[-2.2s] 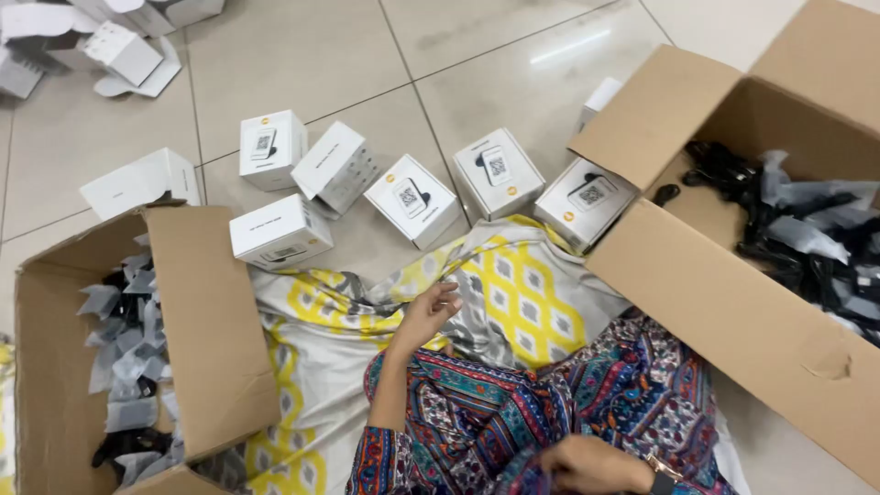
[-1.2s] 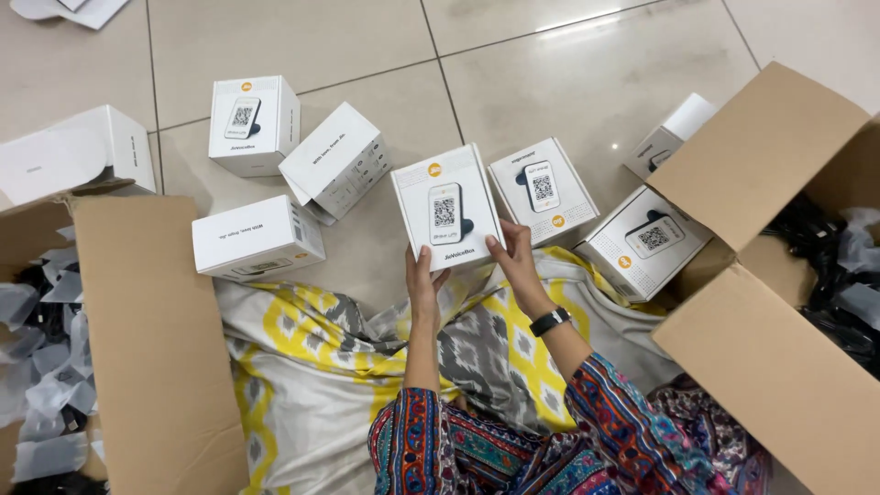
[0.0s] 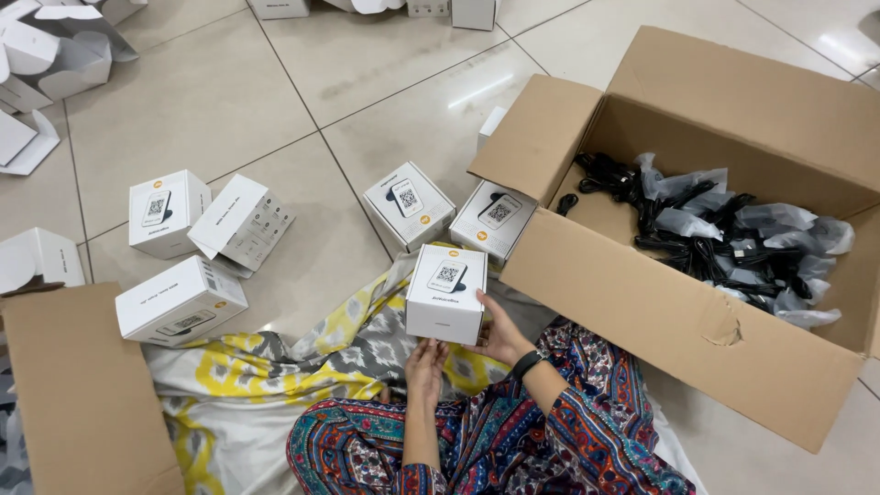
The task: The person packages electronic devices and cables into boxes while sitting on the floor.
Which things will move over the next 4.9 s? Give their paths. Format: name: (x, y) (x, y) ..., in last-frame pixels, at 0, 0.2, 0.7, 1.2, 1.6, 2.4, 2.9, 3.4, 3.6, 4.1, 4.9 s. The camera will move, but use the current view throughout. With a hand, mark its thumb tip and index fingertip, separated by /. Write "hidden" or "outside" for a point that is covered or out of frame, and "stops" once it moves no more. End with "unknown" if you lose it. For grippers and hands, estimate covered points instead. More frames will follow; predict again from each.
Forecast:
left hand: (432, 341)/(433, 337) (438, 342)/(439, 341) (433, 328)/(447, 337) (435, 291)/(440, 308) (439, 309)/(450, 324) (451, 298)/(429, 260) (449, 300)/(433, 271) (456, 319)/(455, 316) (463, 325)/(461, 321) (599, 247)/(585, 241) (609, 245)/(591, 251)
right hand: (481, 291)/(471, 312) (487, 285)/(476, 311) (487, 293)/(468, 313) (486, 352)/(489, 341) (443, 324)/(444, 311) (454, 339)/(454, 307) (453, 346)/(456, 316) (452, 370)/(445, 344) (467, 368)/(457, 349) (664, 233)/(662, 224) (613, 280)/(615, 277)

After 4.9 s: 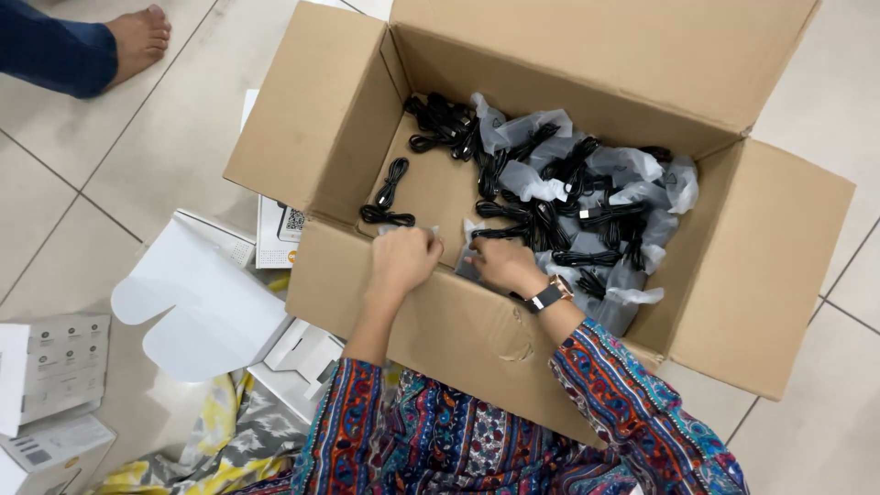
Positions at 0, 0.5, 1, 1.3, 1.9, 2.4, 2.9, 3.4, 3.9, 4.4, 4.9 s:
white JioVoiceBox product box: (303, 364) (303, 364) (303, 364) (303, 364) (303, 364) (303, 364) (303, 364) (312, 373) (217, 469) stops
coiled black cable: (499, 210) (499, 210) (487, 203) (482, 202) (456, 291) (319, 345) (228, 475) outside stops
power adapter in translucent plastic bag: hidden (394, 235) (407, 236) (408, 237) (317, 266) (267, 466) (268, 448) (265, 444) (233, 476) (249, 468) (272, 452)
left hand: (441, 238)/(428, 248) (434, 236)/(420, 210) (448, 234)/(442, 224) (453, 229)/(442, 224) (295, 241)/(304, 228) (260, 438)/(273, 419) (265, 412)/(274, 405) (259, 423)/(271, 409) (270, 419)/(279, 403) (292, 431)/(271, 420) (317, 434)/(269, 421)
right hand: (471, 262)/(476, 250) (495, 215)/(486, 200) (504, 234)/(500, 218) (505, 234)/(504, 211) (468, 254)/(485, 229) (371, 286)/(391, 275) (324, 385)/(320, 360) (352, 356)/(331, 322) (269, 438)/(253, 398) (297, 413)/(319, 399) (329, 409)/(319, 381)

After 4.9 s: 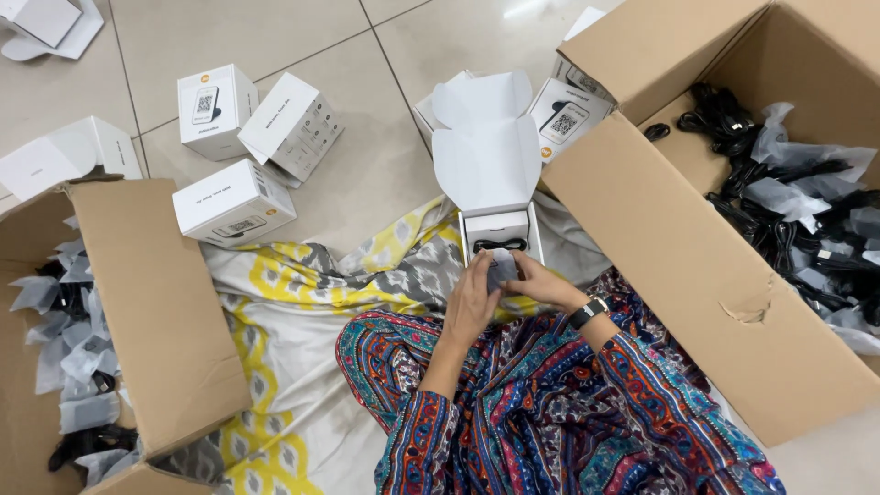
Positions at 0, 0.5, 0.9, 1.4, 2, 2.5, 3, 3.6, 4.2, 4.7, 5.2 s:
white JioVoiceBox product box: (499, 241) (499, 241) (498, 245) (498, 241) (500, 240) (495, 230) (489, 224) (492, 231) (483, 235) (481, 232) (479, 229)
power adapter in translucent plastic bag: (502, 268) (504, 259) (504, 255) (503, 249) (496, 237) (496, 237) hidden hidden hidden hidden hidden
left hand: (498, 290)/(487, 251) (498, 285)/(495, 238) (492, 272)/(492, 245) (485, 263)/(485, 236) (513, 290)/(499, 273) (490, 251)/(482, 249) (484, 231)/(471, 225) (476, 260)/(446, 218) (457, 251)/(443, 225) (454, 251)/(446, 223) (427, 179)/(422, 191)
right hand: (500, 283)/(497, 259) (502, 281)/(509, 256) (523, 269)/(513, 236) (522, 265)/(512, 232) (515, 266)/(516, 230) (508, 276)/(538, 230) (507, 274)/(522, 225) (521, 263)/(527, 217) (518, 255)/(507, 217) (516, 254)/(516, 210) (514, 259)/(522, 204)

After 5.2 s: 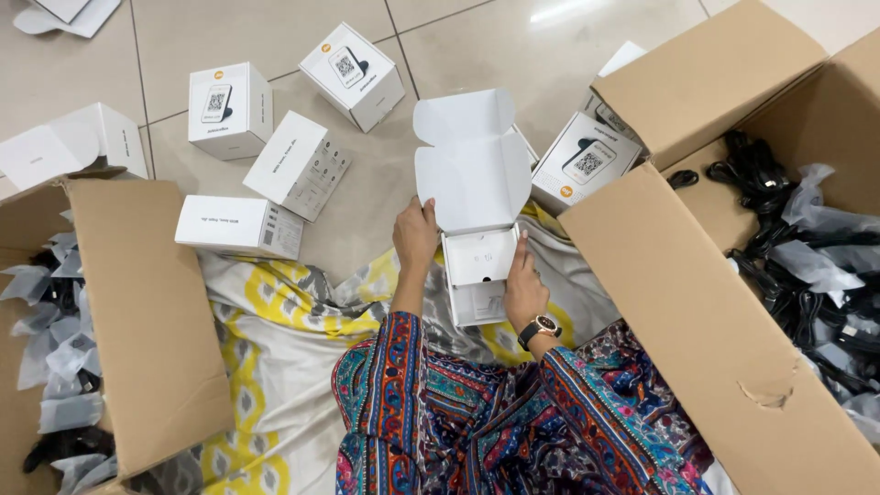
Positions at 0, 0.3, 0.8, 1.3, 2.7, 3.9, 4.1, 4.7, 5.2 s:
white JioVoiceBox product box: (481, 268) (481, 262) (474, 265) (480, 268) (477, 277) (480, 263) (481, 261) (475, 255) (477, 240)
left hand: (431, 199)/(425, 210) (436, 256)/(432, 260) (440, 291)/(435, 290) (442, 297)/(434, 295) (458, 302)/(437, 271) (469, 286)/(452, 303) (471, 292)/(455, 292) (440, 276)/(440, 282) (438, 210)/(435, 219)
right hand: (515, 286)/(527, 232) (501, 282)/(535, 245) (506, 275)/(506, 266) (507, 277)/(507, 269) (498, 286)/(510, 257) (506, 281)/(509, 284) (511, 278)/(510, 280) (516, 269)/(515, 280) (505, 233)/(517, 205)

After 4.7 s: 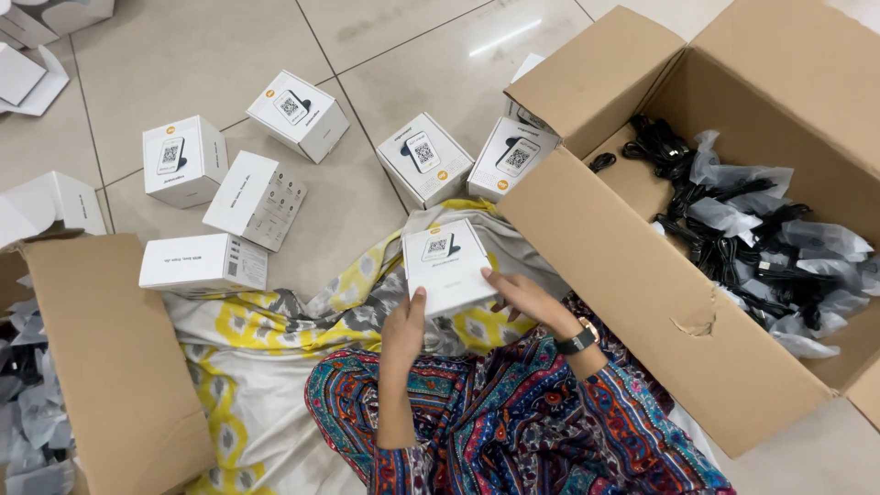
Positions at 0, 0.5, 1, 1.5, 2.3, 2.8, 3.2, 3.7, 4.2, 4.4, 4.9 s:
white JioVoiceBox product box: (448, 265) (446, 248) (443, 244) (445, 247) (440, 244) (456, 273) (574, 250) outside outside outside outside
left hand: (418, 288)/(420, 296) (408, 225)/(407, 236) (404, 223)/(405, 226) (404, 220)/(409, 237) (424, 265)/(390, 244) (456, 320)/(408, 276) (542, 365)/(483, 279) outside outside outside (627, 359)/(624, 348)
right hand: (487, 272)/(490, 286) (472, 240)/(481, 215) (479, 237)/(470, 208) (481, 231)/(470, 209) (471, 263)/(481, 222) (479, 293)/(493, 268) (603, 304)/(609, 274) outside outside outside (734, 403)/(775, 393)

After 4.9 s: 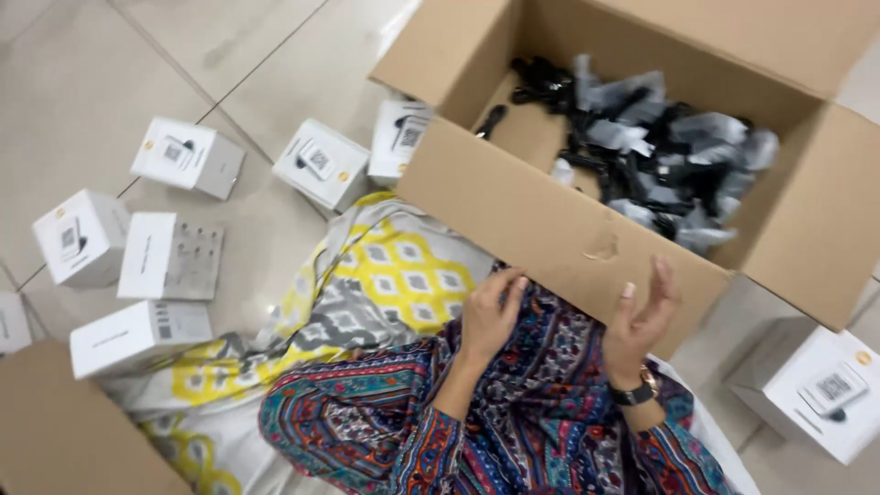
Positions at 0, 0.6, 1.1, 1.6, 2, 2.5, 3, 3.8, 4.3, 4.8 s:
white JioVoiceBox product box: (323, 165) (329, 159) (322, 182) (363, 227) (356, 232) (352, 267) (366, 252) (347, 237) (357, 245) (372, 245)
left hand: (522, 281)/(520, 272) (330, 212)/(323, 212) (297, 221)/(297, 217) (331, 271)/(339, 267) (344, 281)/(354, 280) (319, 300)/(255, 269) (341, 290)/(347, 294) (330, 289)/(331, 273) (300, 280)/(305, 260) (357, 252)/(329, 234)
right hand: (629, 288)/(658, 267) (346, 171)/(359, 135) (338, 174)/(346, 166) (382, 213)/(377, 231) (366, 225)/(379, 234) (379, 282)/(336, 233) (340, 245)/(327, 204) (390, 299)/(391, 290) (384, 287)/(371, 257) (394, 282)/(379, 248)

